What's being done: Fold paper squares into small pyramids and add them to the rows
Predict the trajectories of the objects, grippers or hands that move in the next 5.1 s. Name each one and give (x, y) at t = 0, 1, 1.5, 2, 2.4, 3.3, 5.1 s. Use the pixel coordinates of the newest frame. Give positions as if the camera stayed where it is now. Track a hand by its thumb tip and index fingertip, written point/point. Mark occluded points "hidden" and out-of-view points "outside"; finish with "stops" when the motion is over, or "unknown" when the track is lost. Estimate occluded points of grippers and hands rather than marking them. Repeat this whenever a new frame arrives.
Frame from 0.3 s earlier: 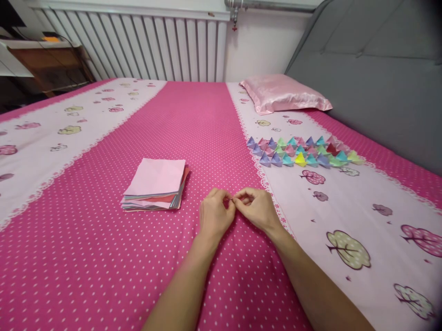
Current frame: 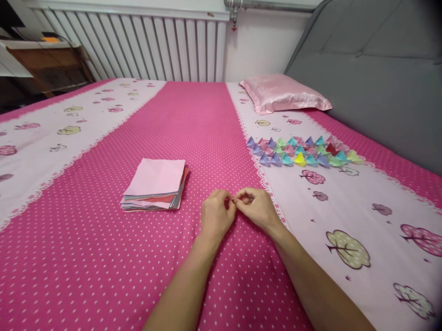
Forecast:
left hand: (229, 202)/(232, 202) (226, 200)/(229, 200) (228, 200)/(231, 201) (227, 201)/(229, 202) (226, 200)/(228, 202) (220, 196)/(222, 199) (218, 200)/(224, 201)

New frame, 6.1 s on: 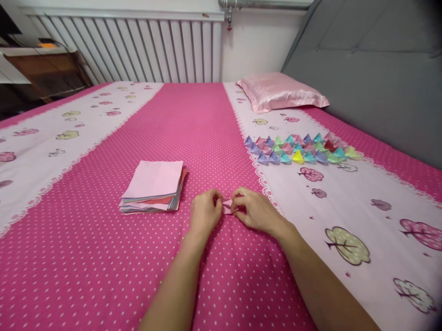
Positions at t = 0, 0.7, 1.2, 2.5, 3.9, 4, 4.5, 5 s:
right hand: (237, 211)/(233, 213) (235, 211)/(233, 202) (235, 209)/(231, 205) (235, 205)/(232, 210) (233, 203)/(231, 209) (234, 202)/(232, 208) (235, 202)/(234, 208) (233, 203)/(230, 207)

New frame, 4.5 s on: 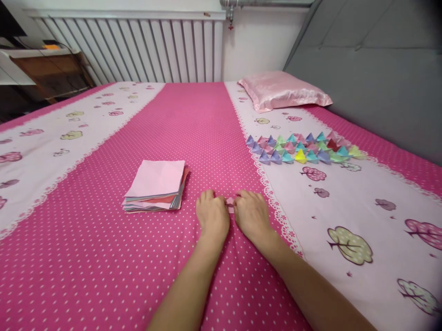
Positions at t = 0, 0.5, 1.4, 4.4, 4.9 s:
small pink paper pyramid: (231, 204) (229, 204) (226, 204) (370, 159) (369, 157)
right hand: (237, 202)/(236, 207) (235, 203)/(232, 206) (228, 203)/(228, 205) (389, 161)/(382, 159) (386, 158)/(379, 157)

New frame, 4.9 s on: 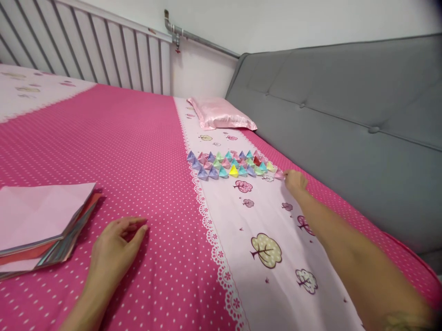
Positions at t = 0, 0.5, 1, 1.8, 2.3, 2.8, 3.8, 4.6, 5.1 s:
pink paper square: (38, 213) (38, 213) (38, 213) (38, 213) (38, 213) (87, 222) (171, 238) (185, 245) (184, 239)
right hand: (286, 176)/(284, 175) (291, 176)/(287, 169) (221, 167)/(225, 151) (27, 266)/(24, 246) (37, 265)/(28, 250) unknown

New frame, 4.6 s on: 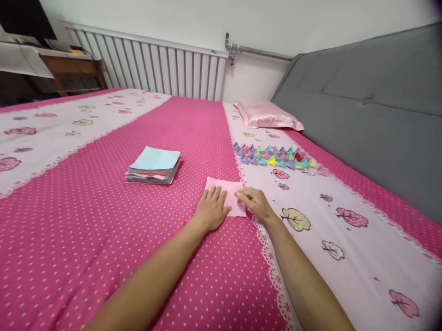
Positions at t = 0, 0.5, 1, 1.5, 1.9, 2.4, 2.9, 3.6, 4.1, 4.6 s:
left hand: (230, 207)/(225, 191) (228, 203)/(222, 189) (223, 206)/(222, 188) (223, 201)/(217, 188) (212, 180)/(205, 168) (221, 194)/(213, 181) (205, 193)/(213, 185) (211, 193)/(214, 184) (217, 195)/(221, 181) (232, 212)/(233, 198)
right hand: (240, 196)/(239, 203) (238, 192)/(244, 181) (207, 184)/(210, 175) (224, 192)/(230, 182) (228, 192)/(232, 182) (230, 191)/(233, 180) (246, 197)/(239, 182) (239, 190)/(238, 186) (245, 181)/(245, 175) (237, 188)/(240, 177)

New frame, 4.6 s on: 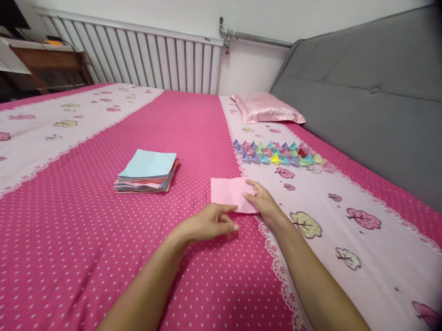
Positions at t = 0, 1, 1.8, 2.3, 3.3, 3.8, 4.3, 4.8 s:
pink paper square: (233, 195) (225, 194) (222, 202) (225, 203) (222, 200) (222, 202) (227, 203) (228, 204)
left hand: (240, 226)/(239, 206) (224, 208)/(224, 191) (225, 211)/(211, 189) (214, 226)/(201, 188) (220, 213)/(215, 194) (222, 211)/(212, 193) (213, 196)/(203, 186) (207, 207)/(215, 192)
right hand: (241, 194)/(244, 179) (218, 209)/(219, 189) (225, 203)/(232, 187) (239, 198)/(242, 186) (218, 215)/(217, 194) (225, 206)/(227, 189) (245, 187)/(249, 176) (245, 185)/(240, 183)

